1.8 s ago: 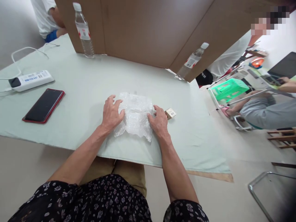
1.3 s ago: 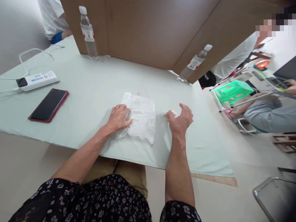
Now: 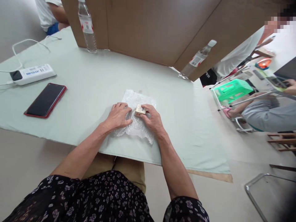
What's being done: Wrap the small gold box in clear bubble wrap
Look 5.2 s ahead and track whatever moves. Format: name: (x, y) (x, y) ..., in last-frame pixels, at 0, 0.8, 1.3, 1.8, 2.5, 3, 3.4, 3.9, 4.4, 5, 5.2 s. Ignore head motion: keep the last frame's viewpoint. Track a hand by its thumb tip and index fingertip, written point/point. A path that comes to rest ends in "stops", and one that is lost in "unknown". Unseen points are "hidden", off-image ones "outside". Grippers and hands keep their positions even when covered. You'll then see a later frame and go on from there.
small gold box: (141, 110) (141, 110) (141, 110) (141, 110) (141, 110) (141, 110) (140, 111) (140, 115) stops
clear bubble wrap sheet: (137, 115) (137, 115) (139, 111) (139, 108) (140, 106) (137, 116) (137, 116) (137, 116) (137, 116) (138, 107) (139, 107)
left hand: (130, 119)/(131, 112) (127, 112)/(129, 110) (139, 119)/(137, 114) (134, 114)/(132, 117) (134, 108)/(131, 110) (135, 113)/(133, 119) (129, 118)/(132, 115) (128, 117)/(131, 115) (127, 116)/(131, 115) (136, 117)/(134, 115) (135, 112)/(131, 113)
right hand: (140, 114)/(139, 107) (134, 137)/(133, 128) (140, 123)/(138, 124) (138, 125)/(138, 122) (146, 110)/(147, 110) (160, 108)/(153, 111) (139, 115)/(142, 105) (137, 119)/(139, 110) (137, 141)/(137, 131) (146, 117)/(144, 117) (145, 112)/(144, 113)

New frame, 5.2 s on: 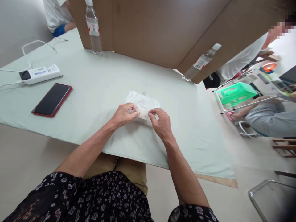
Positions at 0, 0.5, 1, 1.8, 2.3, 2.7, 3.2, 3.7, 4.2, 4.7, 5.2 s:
clear bubble wrap sheet: (143, 109) (144, 111) (144, 111) (141, 111) (142, 110) (144, 109) (149, 111) (150, 115) (149, 115) (147, 114) (145, 113)
left hand: (139, 113)/(135, 114) (141, 114)/(137, 114) (140, 114)/(138, 115) (126, 112)/(124, 108) (135, 115)/(127, 113) (133, 115)/(133, 113) (139, 114)/(141, 114) (140, 118)/(143, 117) (143, 117)/(142, 118) (146, 117)/(143, 119) (146, 117)/(145, 116)
right hand: (150, 113)/(148, 114) (149, 116)/(149, 117) (146, 119)/(144, 119) (139, 121)/(136, 116) (138, 121)/(137, 117) (138, 121)/(137, 117) (139, 122)/(139, 120) (162, 123)/(163, 120) (152, 120)/(161, 111) (149, 115)/(156, 107) (148, 121)/(147, 108)

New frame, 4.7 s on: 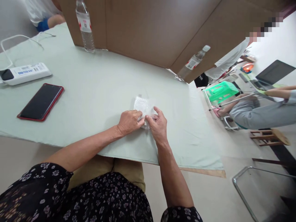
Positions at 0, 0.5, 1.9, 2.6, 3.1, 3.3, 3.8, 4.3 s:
clear bubble wrap sheet: (143, 113) (142, 113) (144, 117) (143, 122) (141, 118) (140, 117) (138, 120) (139, 119)
left hand: (142, 117)/(139, 119) (143, 117)/(141, 116) (141, 119)/(140, 113) (138, 120)/(143, 115) (141, 120)/(140, 116) (141, 118)/(141, 114) (141, 119)/(140, 117) (140, 117)/(138, 118)
right hand: (146, 115)/(152, 107) (145, 121)/(144, 108) (145, 108)/(144, 107) (144, 123)/(141, 116) (148, 113)/(141, 115) (144, 121)/(141, 113) (141, 121)/(139, 117) (140, 109)/(140, 111)

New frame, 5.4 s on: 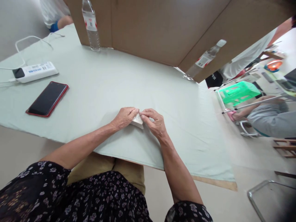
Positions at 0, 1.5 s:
left hand: (140, 109)/(134, 117) (136, 109)/(138, 111)
right hand: (141, 116)/(139, 114) (134, 119)/(135, 114)

